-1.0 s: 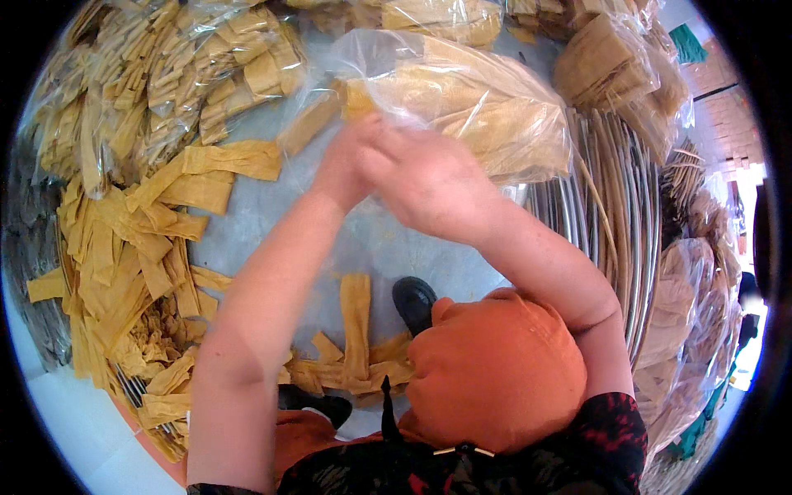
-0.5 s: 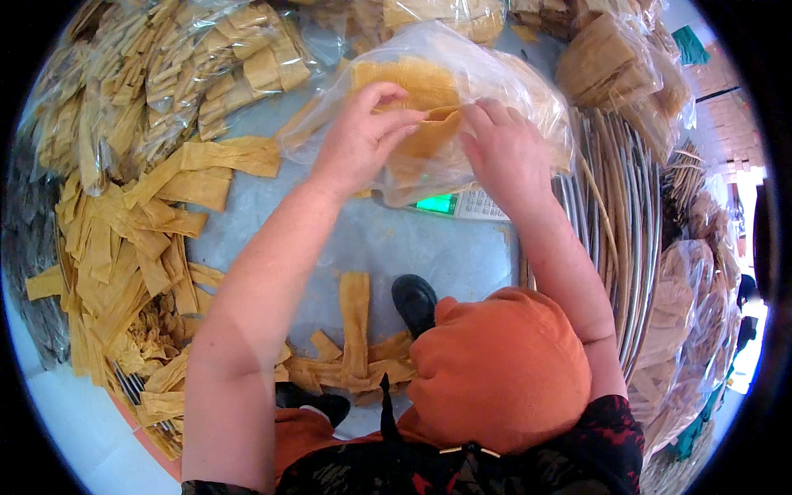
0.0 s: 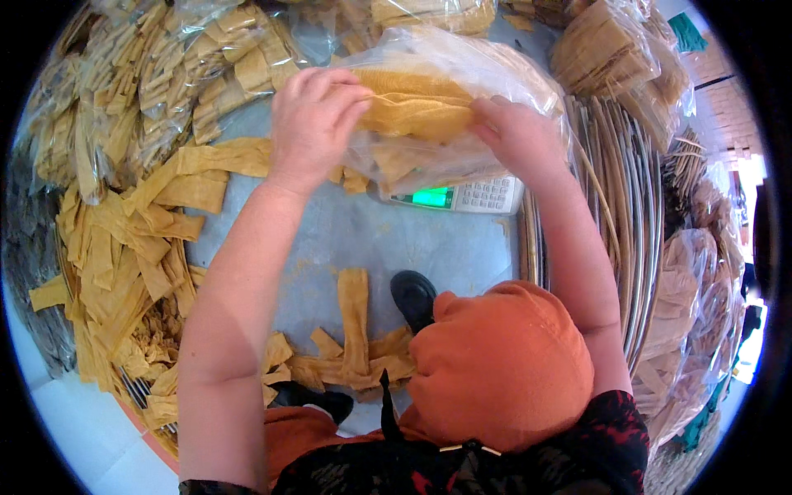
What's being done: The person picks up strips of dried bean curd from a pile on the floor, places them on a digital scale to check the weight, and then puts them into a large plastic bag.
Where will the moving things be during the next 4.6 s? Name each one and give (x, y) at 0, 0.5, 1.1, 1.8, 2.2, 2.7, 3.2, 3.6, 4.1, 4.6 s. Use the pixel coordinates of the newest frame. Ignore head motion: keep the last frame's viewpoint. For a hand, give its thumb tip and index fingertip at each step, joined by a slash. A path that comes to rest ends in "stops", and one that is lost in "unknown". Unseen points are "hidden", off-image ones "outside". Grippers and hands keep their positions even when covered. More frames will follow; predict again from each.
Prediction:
clear plastic bag of dried bean curd: (452, 105) (441, 104) (439, 106) (424, 119) (424, 119) (424, 119) (424, 119) (418, 110) outside (170, 474)
short piece of dried bean curd: hidden hidden (437, 113) (274, 245) (298, 308) (318, 352) stops
left hand: (371, 106)/(375, 90) (434, 126)/(430, 115) (445, 112)/(441, 103) (263, 233)/(261, 222) (347, 351)/(336, 335) (318, 280)/(307, 263) (297, 176)/(306, 183) (314, 108)/(333, 112) (63, 421)/(84, 390) (137, 470)/(149, 456)
right hand: (482, 126)/(487, 116) (478, 122)/(477, 117) (471, 116)/(464, 102) (507, 139)/(506, 126) (596, 126)/(606, 107) (657, 125)/(660, 101) (489, 96)/(520, 40) outside unknown

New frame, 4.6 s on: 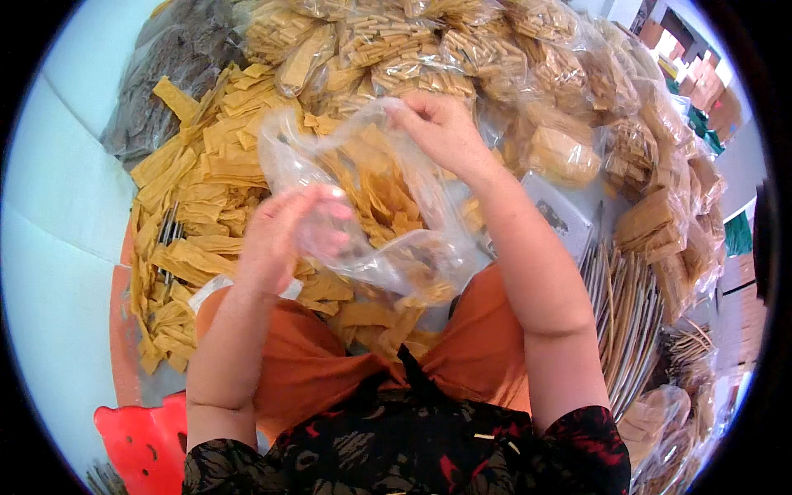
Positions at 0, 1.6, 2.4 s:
clear plastic bag of dried bean curd: (371, 204) (402, 232) (403, 257)
left hand: (307, 189)/(331, 195) (293, 180)/(297, 175) (192, 210)/(195, 208)
right hand: (392, 118)/(400, 127) (520, 228)/(518, 215) (592, 214)/(584, 218)

